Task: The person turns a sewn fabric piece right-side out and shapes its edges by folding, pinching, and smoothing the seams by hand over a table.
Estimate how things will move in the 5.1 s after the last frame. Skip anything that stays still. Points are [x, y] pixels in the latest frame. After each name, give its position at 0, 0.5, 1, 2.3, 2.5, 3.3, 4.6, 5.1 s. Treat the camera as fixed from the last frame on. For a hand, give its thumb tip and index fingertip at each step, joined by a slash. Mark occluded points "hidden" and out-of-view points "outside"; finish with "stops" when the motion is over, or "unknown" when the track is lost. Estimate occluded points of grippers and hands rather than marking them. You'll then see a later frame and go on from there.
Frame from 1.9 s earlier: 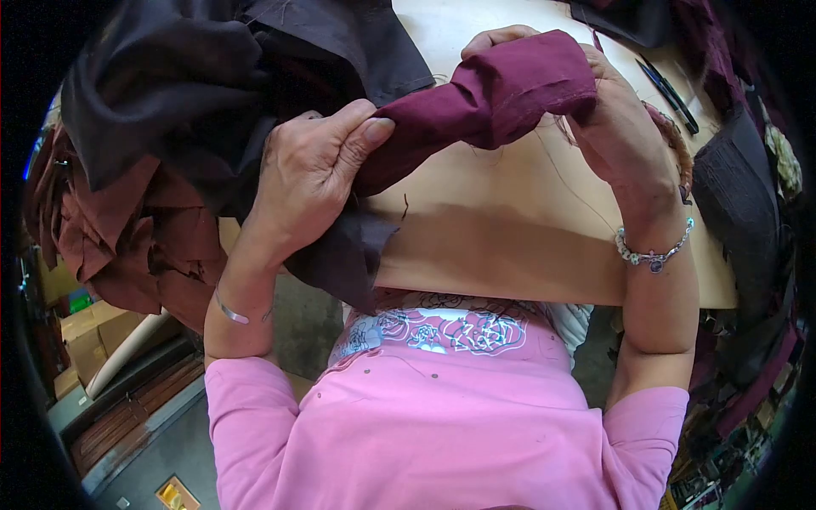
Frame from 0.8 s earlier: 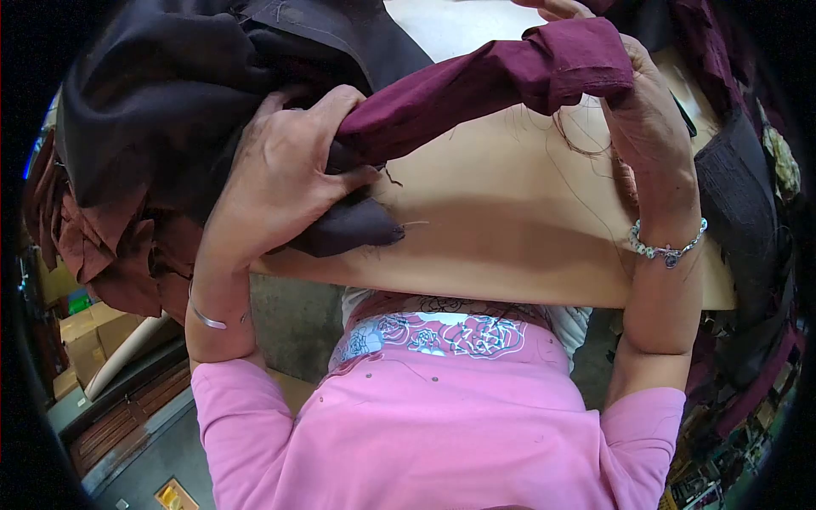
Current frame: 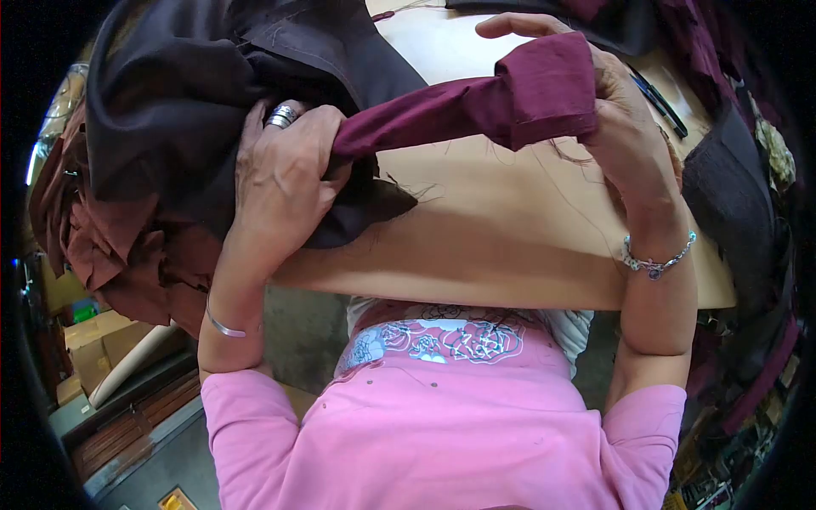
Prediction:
dark garment with sewn maroon fabric tube: [414, 117] [436, 127] [446, 141] [429, 129] [425, 138] [422, 143] [463, 112] [475, 108]
left hand: [340, 152]/[334, 134] [400, 175]/[380, 133] [405, 163]/[396, 140] [379, 172]/[374, 161] [381, 175]/[377, 162] [378, 174]/[373, 160] [436, 153]/[440, 109] [457, 133]/[445, 124]
right hand: [510, 88]/[495, 36] [525, 72]/[495, 71] [503, 135]/[494, 105] [511, 113]/[497, 94] [517, 112]/[497, 102] [500, 120]/[485, 111] [502, 119]/[481, 94] [501, 108]/[494, 93]

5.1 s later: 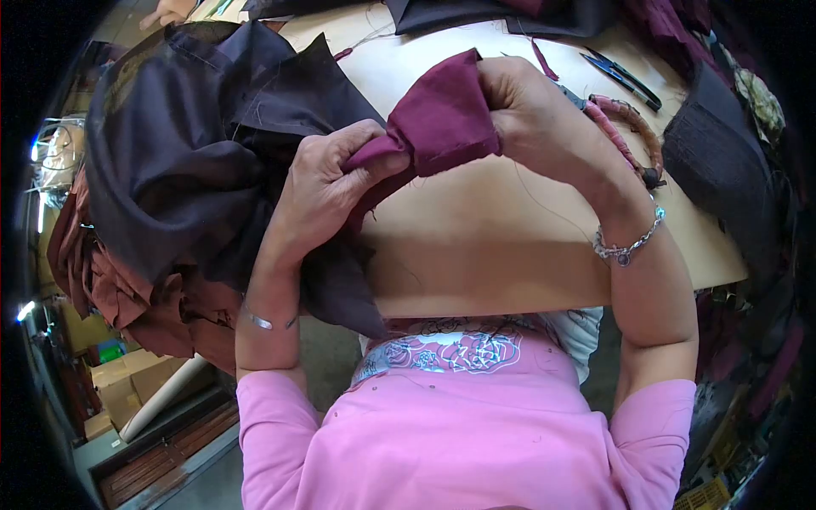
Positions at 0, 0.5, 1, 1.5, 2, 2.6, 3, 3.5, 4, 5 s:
dark garment with sewn maroon fabric tube: [414, 134] [407, 125] [405, 134] [398, 136] [391, 138] [385, 121] [401, 102] [413, 119] [400, 121] [421, 124]
left hand: [403, 160]/[395, 153] [384, 140]/[407, 132] [391, 143]/[412, 128] [384, 144]/[404, 122] [412, 179]/[408, 142] [392, 177]/[375, 146] [406, 126]/[417, 118] [409, 138]/[426, 123] [412, 146]/[429, 121] [414, 148]/[426, 112]
right hand: [433, 130]/[429, 116] [459, 89]/[449, 95] [450, 110]/[437, 102] [434, 111]/[431, 100] [440, 103]/[446, 91] [456, 83]/[459, 66] [468, 40]/[465, 27] [462, 99]/[452, 74] [461, 116]/[450, 100] [466, 99]/[442, 77]

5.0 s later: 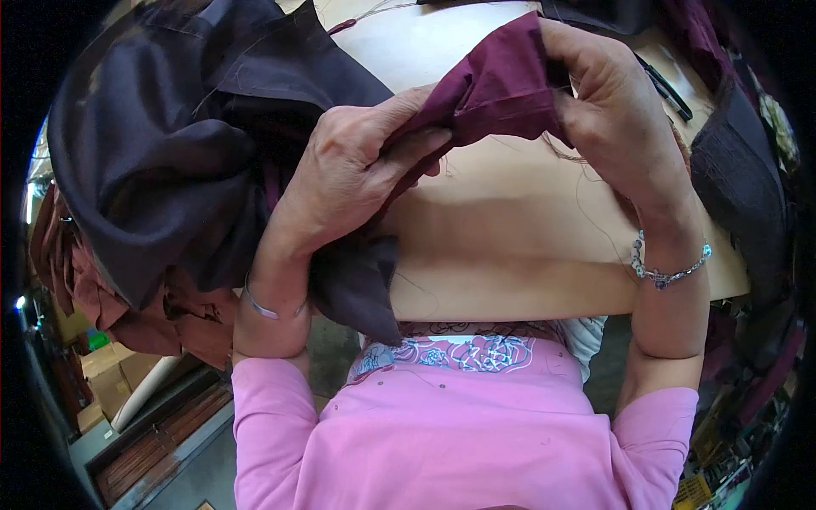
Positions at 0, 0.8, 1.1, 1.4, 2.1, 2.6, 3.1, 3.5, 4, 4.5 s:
dark garment with sewn maroon fabric tube: [456, 108] [452, 118] [454, 100] [463, 111] [462, 124] [443, 126] [465, 121] [465, 134] [450, 132] [452, 130]
left hand: [445, 136]/[461, 94] [432, 123]/[450, 108] [434, 117]/[452, 103] [444, 121]/[456, 110] [442, 125]/[454, 107] [455, 154]/[444, 108] [457, 135]/[449, 129] [453, 152]/[453, 125] [438, 171]/[430, 99] [437, 156]/[435, 108]
right hand: [515, 86]/[490, 56] [515, 110]/[484, 75] [535, 66]/[510, 30] [508, 109]/[486, 99] [477, 111]/[470, 112] [471, 112]/[467, 116] [474, 114]/[457, 99] [466, 126]/[446, 108] [451, 146]/[427, 108] [455, 137]/[433, 116]

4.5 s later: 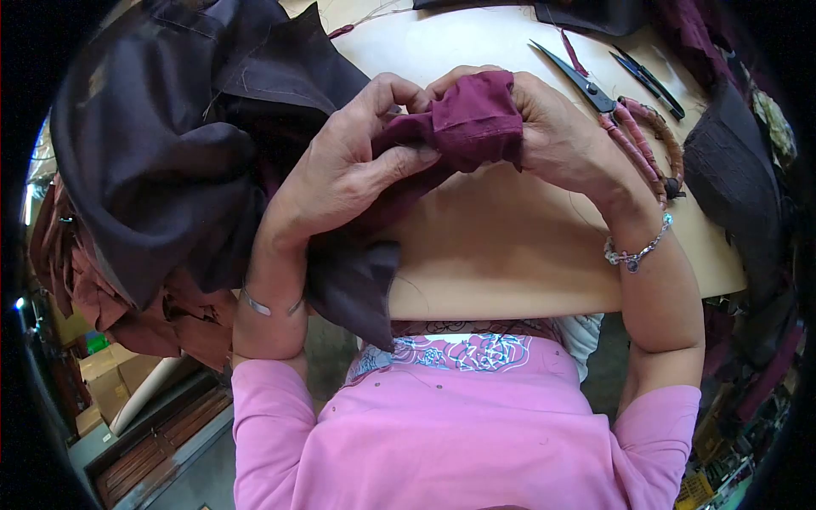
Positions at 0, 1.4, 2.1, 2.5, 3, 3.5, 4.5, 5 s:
dark garment with sewn maroon fabric tube: [446, 130] [422, 153] [417, 149] [403, 92] [348, 107] [393, 132] [409, 133] [428, 155]
left hand: [432, 155]/[430, 110] [411, 98]/[412, 102] [404, 188]/[396, 111] [293, 175]/[295, 129] [251, 175]/[233, 163] [311, 208]/[295, 160] [435, 178]/[384, 97] [410, 118]/[407, 123]
right hand: [449, 138]/[428, 117] [434, 147]/[415, 104] [443, 141]/[418, 106] [513, 29]/outside [538, 24]/[499, 10] [516, 41]/[485, 35] [473, 81]/[473, 87] [495, 59]/[491, 77]

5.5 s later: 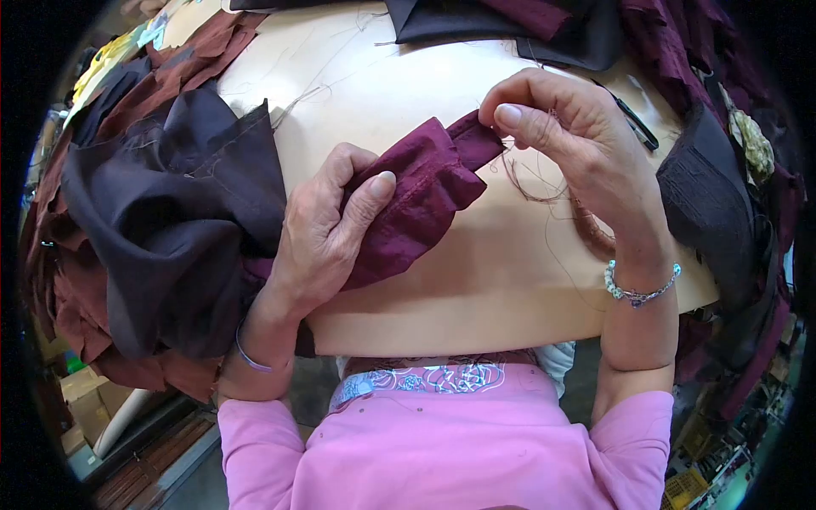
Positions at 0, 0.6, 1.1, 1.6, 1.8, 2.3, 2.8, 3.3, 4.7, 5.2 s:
dark garment with sewn maroon fabric tube: [408, 204] [402, 203] [397, 199] [405, 203] [409, 207] [395, 191] [401, 197] [410, 218] [395, 204] [396, 224]
left hand: [387, 174]/[381, 177] [376, 173]/[374, 181] [369, 170]/[368, 175] [384, 185]/[377, 187] [386, 188]/[374, 187] [365, 171]/[358, 170] [365, 175]/[357, 173] [391, 200]/[379, 192] [353, 172]/[352, 177] [379, 169]/[374, 134]
right hand: [498, 113]/[487, 116] [496, 125]/[491, 124] [478, 149]/[473, 124] [466, 172]/[444, 171] [466, 205]/[449, 192] [474, 160]/[477, 124] [470, 224]/[451, 162] [460, 232]/[435, 203] [474, 162]/[428, 167] [480, 209]/[424, 181]

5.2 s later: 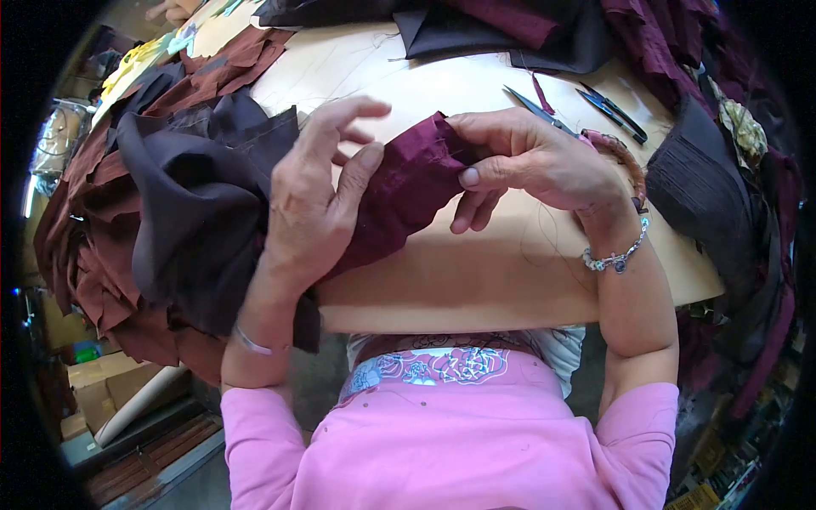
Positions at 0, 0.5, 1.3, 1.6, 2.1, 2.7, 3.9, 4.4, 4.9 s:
dark garment with sewn maroon fabric tube: [398, 191] [384, 223] [361, 233] [378, 234] [178, 197] [399, 160] [388, 181] [392, 178] [405, 180]
left hand: [384, 148]/[381, 122] [424, 189]/[431, 121] [400, 179]/[393, 142] [407, 200]/[412, 158] [437, 237]/[434, 229] [420, 174]/[403, 113] [366, 184]/[358, 163] [376, 155]/[373, 158] [390, 163]/[371, 165]
right hand: [464, 177]/[421, 160] [459, 180]/[435, 186] [460, 225]/[432, 201] [454, 237]/[440, 197] [447, 281]/[421, 242] [421, 203]/[405, 176] [438, 136]/[408, 153] [430, 159]/[403, 150] [440, 162]/[422, 158]

